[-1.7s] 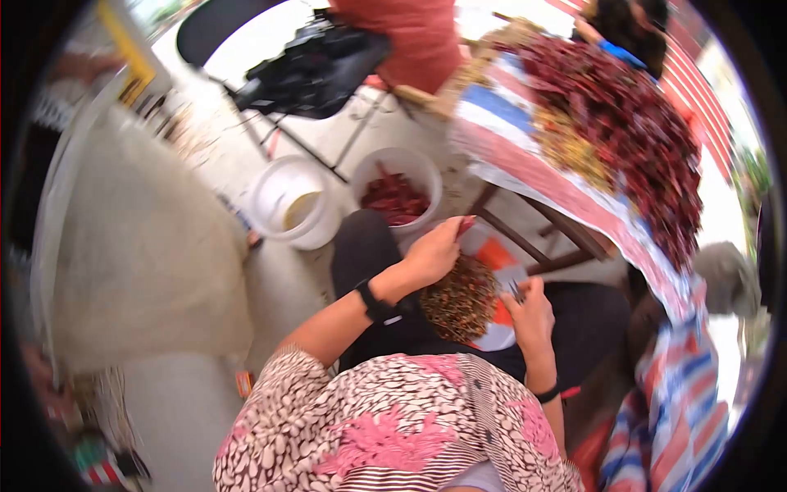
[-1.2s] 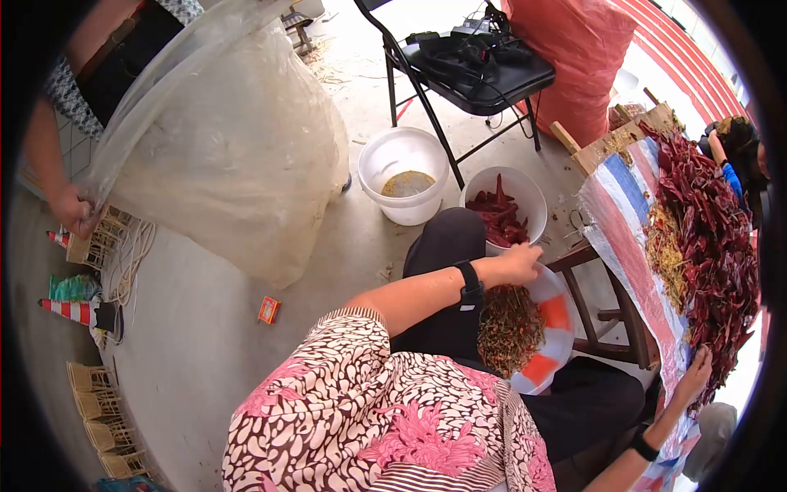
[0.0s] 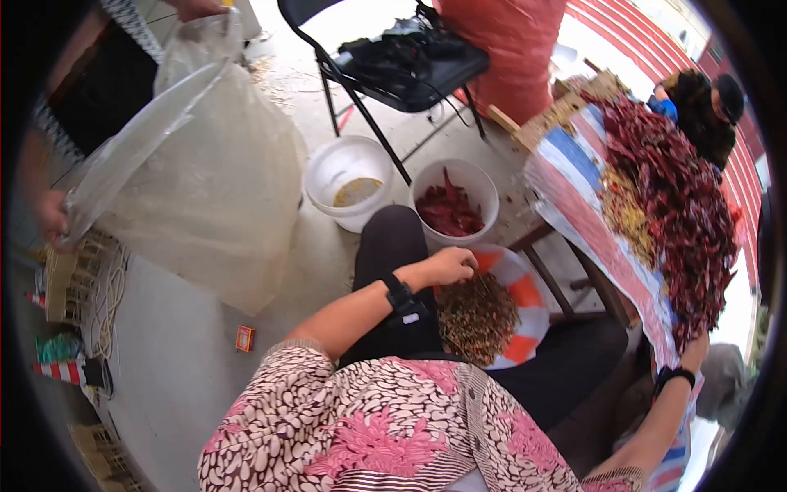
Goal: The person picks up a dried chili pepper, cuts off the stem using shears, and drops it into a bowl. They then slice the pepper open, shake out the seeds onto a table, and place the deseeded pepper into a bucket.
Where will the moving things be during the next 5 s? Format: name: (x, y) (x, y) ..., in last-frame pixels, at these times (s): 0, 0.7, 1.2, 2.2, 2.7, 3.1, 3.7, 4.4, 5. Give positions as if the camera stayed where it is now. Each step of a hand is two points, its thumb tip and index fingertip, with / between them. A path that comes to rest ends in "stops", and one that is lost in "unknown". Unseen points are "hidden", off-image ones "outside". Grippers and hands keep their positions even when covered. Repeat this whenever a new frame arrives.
dried red chili pepper: hidden (520, 290) (513, 300) (506, 299) (511, 300) (512, 305) (514, 310) (514, 321) (515, 320)
left hand: (468, 274)/(473, 269) (524, 281)/(536, 274) (514, 310)/(521, 281) (507, 304)/(508, 303) (510, 306)/(509, 300) (509, 306)/(509, 299) (509, 319)/(509, 316) (509, 328)/(511, 327) (514, 320)/(514, 327)
right hand: (701, 325)/(695, 327) (531, 295)/(528, 290) (520, 304)/(525, 300) (529, 318)/(535, 321) (522, 329)/(535, 314) (522, 334)/(533, 320) (520, 332)/(511, 328) (520, 340)/(512, 336) (514, 342)/(523, 331)

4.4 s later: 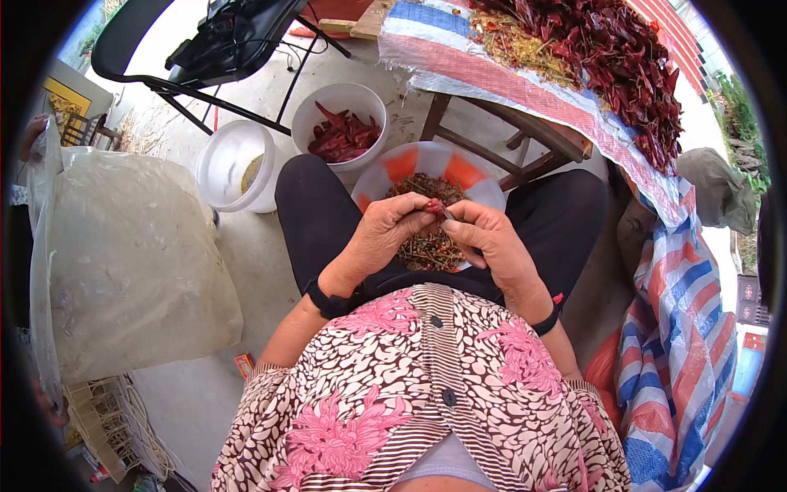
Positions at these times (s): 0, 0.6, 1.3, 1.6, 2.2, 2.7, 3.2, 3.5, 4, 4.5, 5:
small metal shears with blue handles: (450, 215) (457, 215) (455, 220) (466, 211) (470, 224) (478, 227) (446, 220) (443, 223) (448, 220) (443, 226) (440, 230)
dried red chili pepper: (433, 207) (434, 206) (432, 209) (436, 227) (436, 218) (424, 218) (423, 216) (426, 221) (426, 231) (415, 221) (413, 227)
left hand: (432, 217)/(436, 215) (430, 207)/(438, 213) (431, 214)/(438, 211) (434, 231)/(442, 230) (433, 225)/(437, 227) (421, 211)/(431, 214) (416, 209)/(418, 215) (421, 215)/(420, 222) (422, 222)/(420, 227) (410, 210)/(411, 214) (410, 215)/(409, 217)
right hand: (449, 224)/(440, 224) (445, 230)/(452, 213) (444, 231)/(449, 218) (468, 211)/(457, 227) (444, 227)/(451, 215) (454, 227)/(454, 213) (436, 231)/(447, 212) (434, 234)/(444, 216) (456, 204)/(442, 229) (432, 237)/(440, 220) (432, 238)/(435, 229)

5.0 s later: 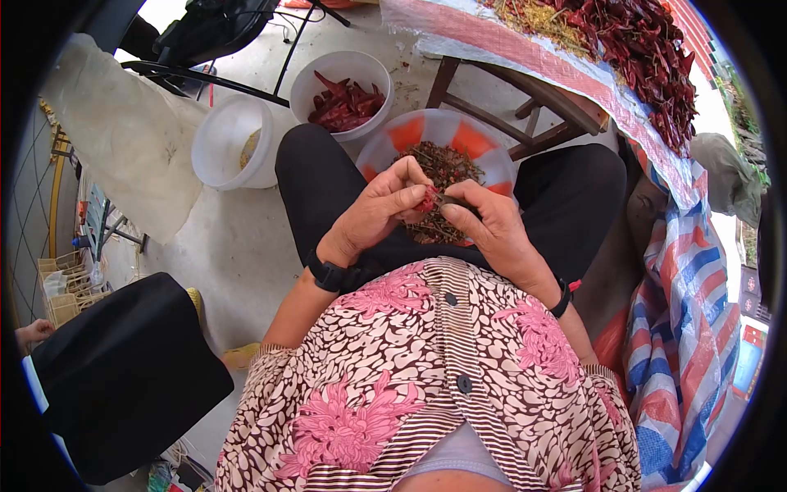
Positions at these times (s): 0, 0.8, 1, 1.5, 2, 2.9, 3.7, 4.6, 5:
small metal shears with blue handles: (455, 203) (459, 197) (459, 190) (463, 190) (488, 200) (467, 203) (468, 199) (476, 198) (479, 198)
dried red chili pepper: (425, 199) (434, 193) (439, 181) (444, 181) (436, 214) (443, 191) (449, 189) (452, 196) (445, 208)
left hand: (421, 187)/(420, 188) (430, 181)/(428, 184) (431, 179)/(428, 179) (439, 183)/(434, 181) (431, 203)/(432, 202) (434, 186)/(429, 183) (440, 196)/(433, 187) (444, 198)/(447, 200) (441, 200)/(443, 206)
right hand: (446, 212)/(448, 202) (445, 203)/(453, 192) (449, 198)/(459, 186) (453, 196)/(458, 187) (500, 181)/(481, 208) (452, 209)/(461, 196) (451, 204)/(461, 194) (460, 201)/(454, 210) (485, 186)/(472, 200)

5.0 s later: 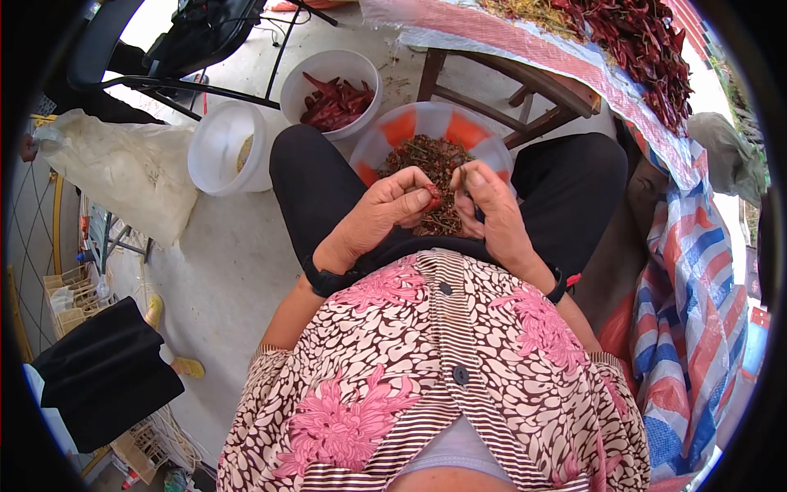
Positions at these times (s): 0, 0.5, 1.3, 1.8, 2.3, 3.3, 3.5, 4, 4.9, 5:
small metal shears with blue handles: (465, 187) (459, 196) (477, 179) (460, 194) (446, 193) (588, 16) (607, 14) (513, 48) (468, 76) (466, 78)
dried red chili pepper: (432, 199) (442, 207) (458, 220) (427, 207) hidden hidden hidden hidden hidden hidden
dried red chili pepper: hidden hidden hidden hidden hidden hidden hidden (472, 41) (430, 59) (426, 59)
left hand: (427, 191)/(429, 198) (432, 202)/(428, 194) (446, 216)/(442, 218) (431, 216)/(426, 206) (327, 125)/(330, 121) (377, 113)/(382, 98) (393, 109)/(399, 92) (461, 52)/(473, 29) (421, 63)/(428, 53) (414, 58)/(424, 55)
right hand: (470, 174)/(459, 189) (448, 207)/(455, 190) (462, 195)/(462, 196) (435, 211)/(444, 209) (438, 202)/(449, 187) (580, 18)/(592, 23) (595, 15)/(609, 21) (482, 47)/(491, 41) (437, 76)/(449, 58) (436, 77)/(446, 58)

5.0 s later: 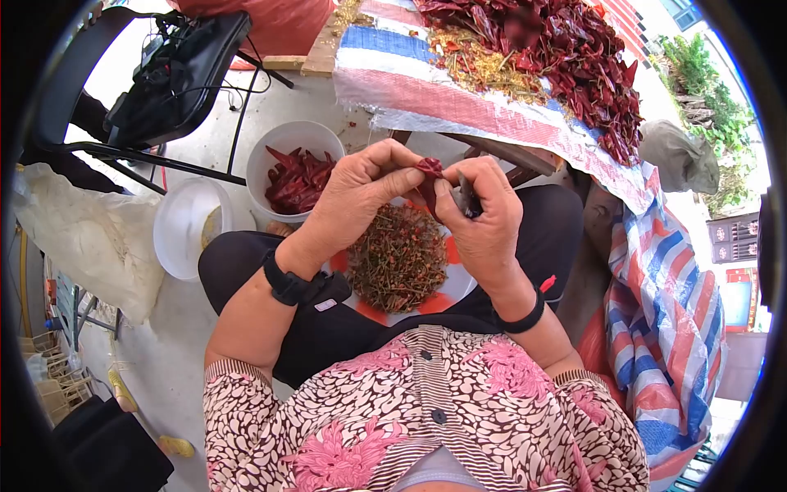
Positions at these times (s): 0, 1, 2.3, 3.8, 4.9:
small metal shears with blue handles: (467, 196) (513, 41) (541, 67) (460, 136) (476, 211)
dried red chili pepper: hidden hidden hidden (430, 146) (444, 213)
left hand: (418, 175)/(425, 169) (349, 172)/(341, 158) (297, 147)/(288, 124) (436, 166)/(435, 124) (438, 227)/(442, 241)
right hand: (437, 193)/(450, 176) (502, 46)/(514, 52) (530, 68)/(541, 70) (451, 150)/(457, 135) (472, 208)/(467, 228)

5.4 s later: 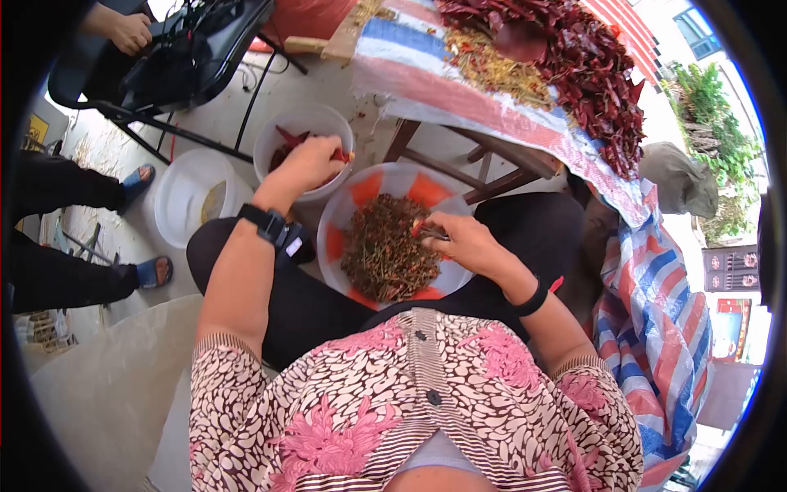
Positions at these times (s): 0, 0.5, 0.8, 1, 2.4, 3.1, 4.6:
small metal shears with blue handles: (433, 232) (440, 217) (456, 186) (470, 156) (504, 96) (473, 108) (435, 211)
dried red chili pepper: hidden hidden hidden hidden (503, 65) (429, 104) (405, 119)
left hand: (339, 165)/(332, 155) (320, 170)/(320, 150) (335, 191)/(333, 178) (343, 193)/(342, 179) (420, 114)/(424, 115) (435, 106)/(437, 98) (401, 107)/(424, 115)
right hand: (430, 243)/(435, 233) (446, 223)/(445, 218) (434, 233)/(429, 228) (461, 153)/(462, 145) (503, 52)/(508, 60) (446, 100)/(449, 94) (428, 209)/(445, 212)

